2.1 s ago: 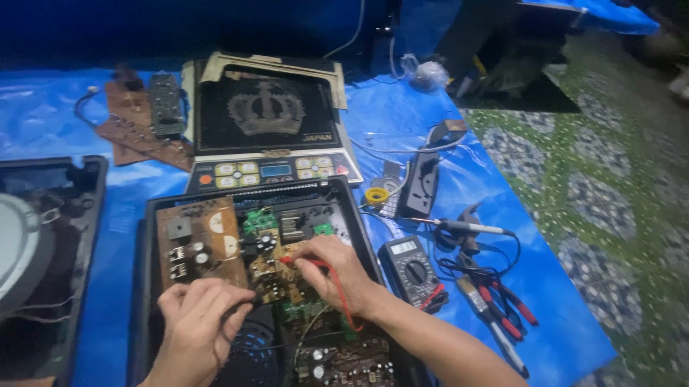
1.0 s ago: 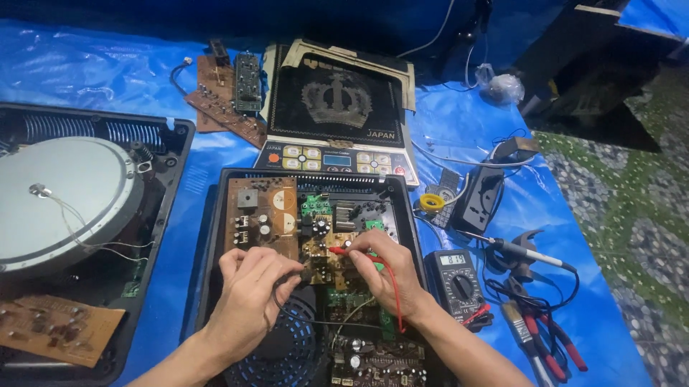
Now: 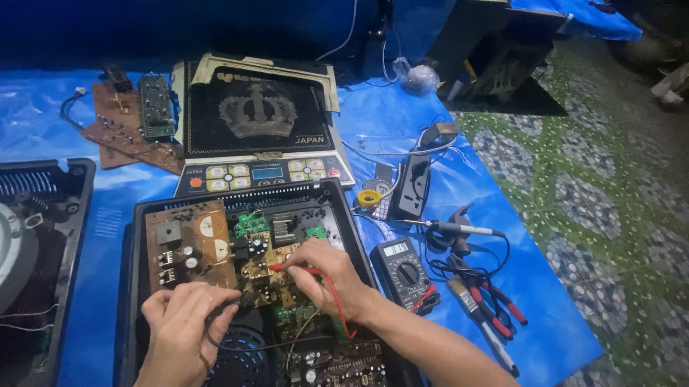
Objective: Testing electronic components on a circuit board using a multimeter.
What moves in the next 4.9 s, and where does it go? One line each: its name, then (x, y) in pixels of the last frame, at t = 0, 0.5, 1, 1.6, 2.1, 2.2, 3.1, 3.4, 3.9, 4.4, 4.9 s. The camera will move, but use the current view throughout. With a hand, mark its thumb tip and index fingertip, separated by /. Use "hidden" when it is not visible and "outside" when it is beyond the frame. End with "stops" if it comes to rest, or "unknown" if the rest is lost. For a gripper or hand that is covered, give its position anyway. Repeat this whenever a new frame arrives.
right hand: (291, 267)/(286, 269) (291, 265)/(285, 268) (289, 265)/(285, 265) (288, 265)/(285, 266) (285, 266)/(282, 264) (282, 268)/(280, 265) (281, 272)/(276, 261) stops

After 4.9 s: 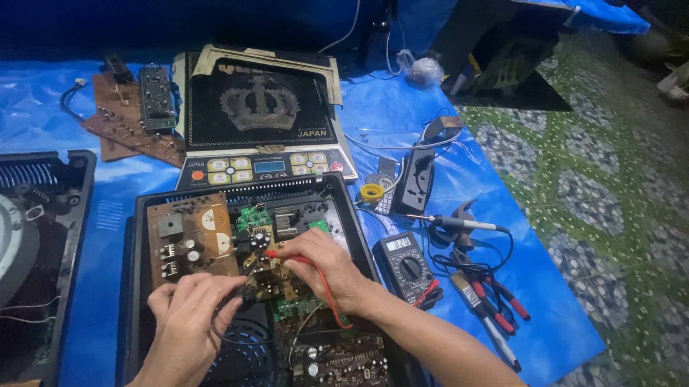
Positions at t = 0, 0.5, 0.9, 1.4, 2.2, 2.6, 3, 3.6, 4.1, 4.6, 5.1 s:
red multimeter probe: (281, 255) (282, 254) (282, 252) (279, 250) (281, 248) (286, 241) (295, 238) (278, 239) (276, 237) (254, 237) (257, 237)
black multimeter probe: (240, 287) (240, 286) (230, 290) (226, 287) (224, 289) (223, 291) (203, 312) (188, 301) (210, 267) (209, 269) (212, 262)
left hand: (240, 301)/(246, 282) (239, 301)/(246, 282) (233, 298)/(238, 284) (229, 299)/(233, 281) (228, 300)/(232, 282) (226, 299)/(229, 285) (197, 329)/(207, 301) (184, 317)/(195, 288) (217, 281)/(218, 268) (215, 276)/(220, 266) (216, 274)/(220, 262)
right hand: (286, 264)/(277, 254) (285, 264)/(277, 254) (291, 256)/(281, 251) (289, 257)/(280, 252) (292, 254)/(284, 251) (300, 248)/(292, 248) (307, 239)/(299, 237) (291, 242)/(282, 239) (287, 243)/(285, 239) (262, 241)/(254, 238) (253, 247)/(246, 237)

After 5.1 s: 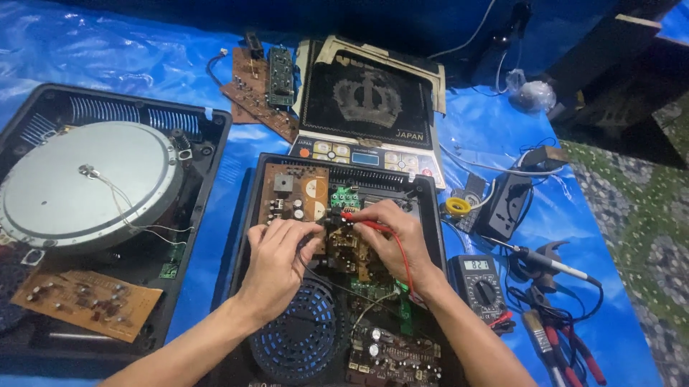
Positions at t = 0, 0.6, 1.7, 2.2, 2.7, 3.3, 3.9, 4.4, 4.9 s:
red multimeter probe: (358, 219) (375, 223) (363, 237) (360, 236) stops
right hand: (353, 228)/(350, 217) (382, 224)/(379, 229) (366, 237)/(366, 242) (363, 237)/(362, 240) (357, 238)/(357, 239) stops

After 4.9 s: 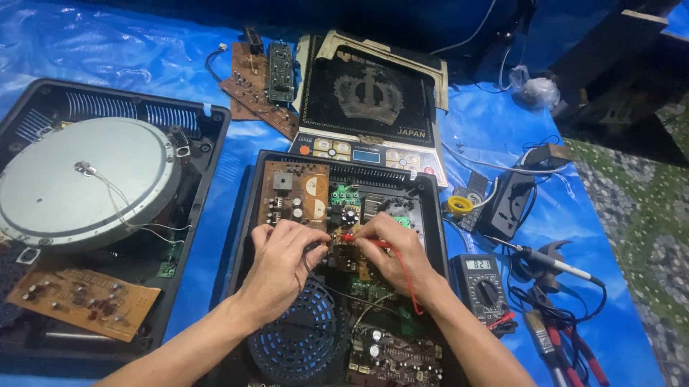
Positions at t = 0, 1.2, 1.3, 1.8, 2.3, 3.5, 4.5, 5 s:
black multimeter probe: (321, 242) (324, 245) (324, 245) (324, 246) (324, 245) (324, 245) (329, 251) (331, 253)
right hand: (357, 241)/(360, 242) (362, 234)/(363, 240) (362, 234)/(363, 239) (364, 234)/(365, 240) (366, 234)/(366, 240) stops

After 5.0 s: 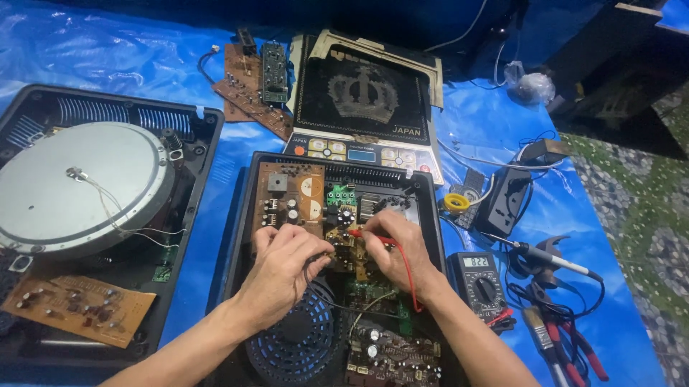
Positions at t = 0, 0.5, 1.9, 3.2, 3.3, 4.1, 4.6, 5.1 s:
right hand: (366, 234)/(367, 238) (364, 237)/(364, 241) (366, 237)/(366, 244) (367, 238)/(366, 245) (368, 237)/(367, 244) (359, 244)/(355, 249) (361, 238)/(358, 242) (358, 239)/(355, 242)

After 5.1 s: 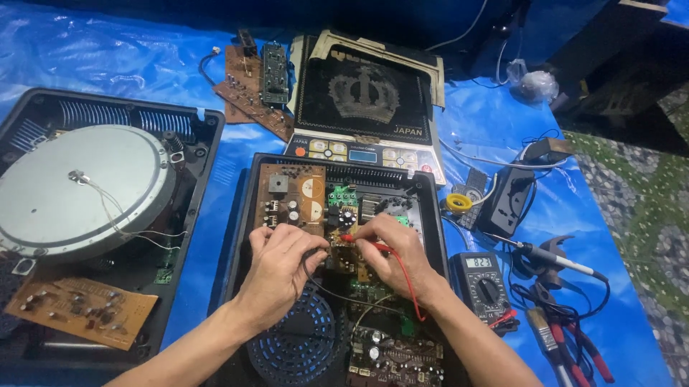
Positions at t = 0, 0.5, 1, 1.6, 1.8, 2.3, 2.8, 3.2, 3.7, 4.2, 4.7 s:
right hand: (359, 240)/(356, 243) (356, 241)/(354, 242) (359, 238)/(356, 242) (361, 237)/(362, 245) (362, 236)/(362, 245) (370, 235)/(371, 242) (363, 240)/(361, 248) (363, 240)/(361, 249) (361, 238)/(361, 248) (361, 238)/(361, 247) (368, 235)/(369, 243)

